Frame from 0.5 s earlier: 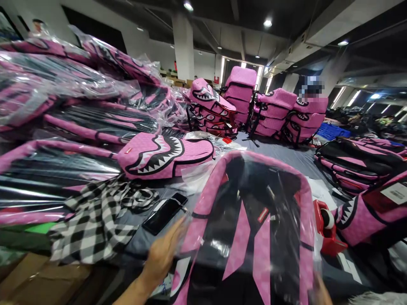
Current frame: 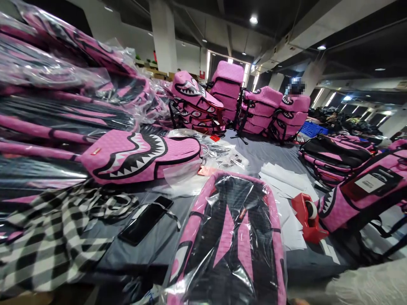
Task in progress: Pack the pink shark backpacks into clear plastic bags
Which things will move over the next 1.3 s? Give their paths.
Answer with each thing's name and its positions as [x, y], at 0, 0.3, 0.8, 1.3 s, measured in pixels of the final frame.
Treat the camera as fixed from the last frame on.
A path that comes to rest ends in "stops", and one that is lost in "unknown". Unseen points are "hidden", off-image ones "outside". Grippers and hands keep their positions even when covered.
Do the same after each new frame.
pink shark backpack: [232, 246] [235, 223] [240, 188] [240, 188]
clear plastic bag: [231, 254] [233, 235] [236, 208] [232, 208]

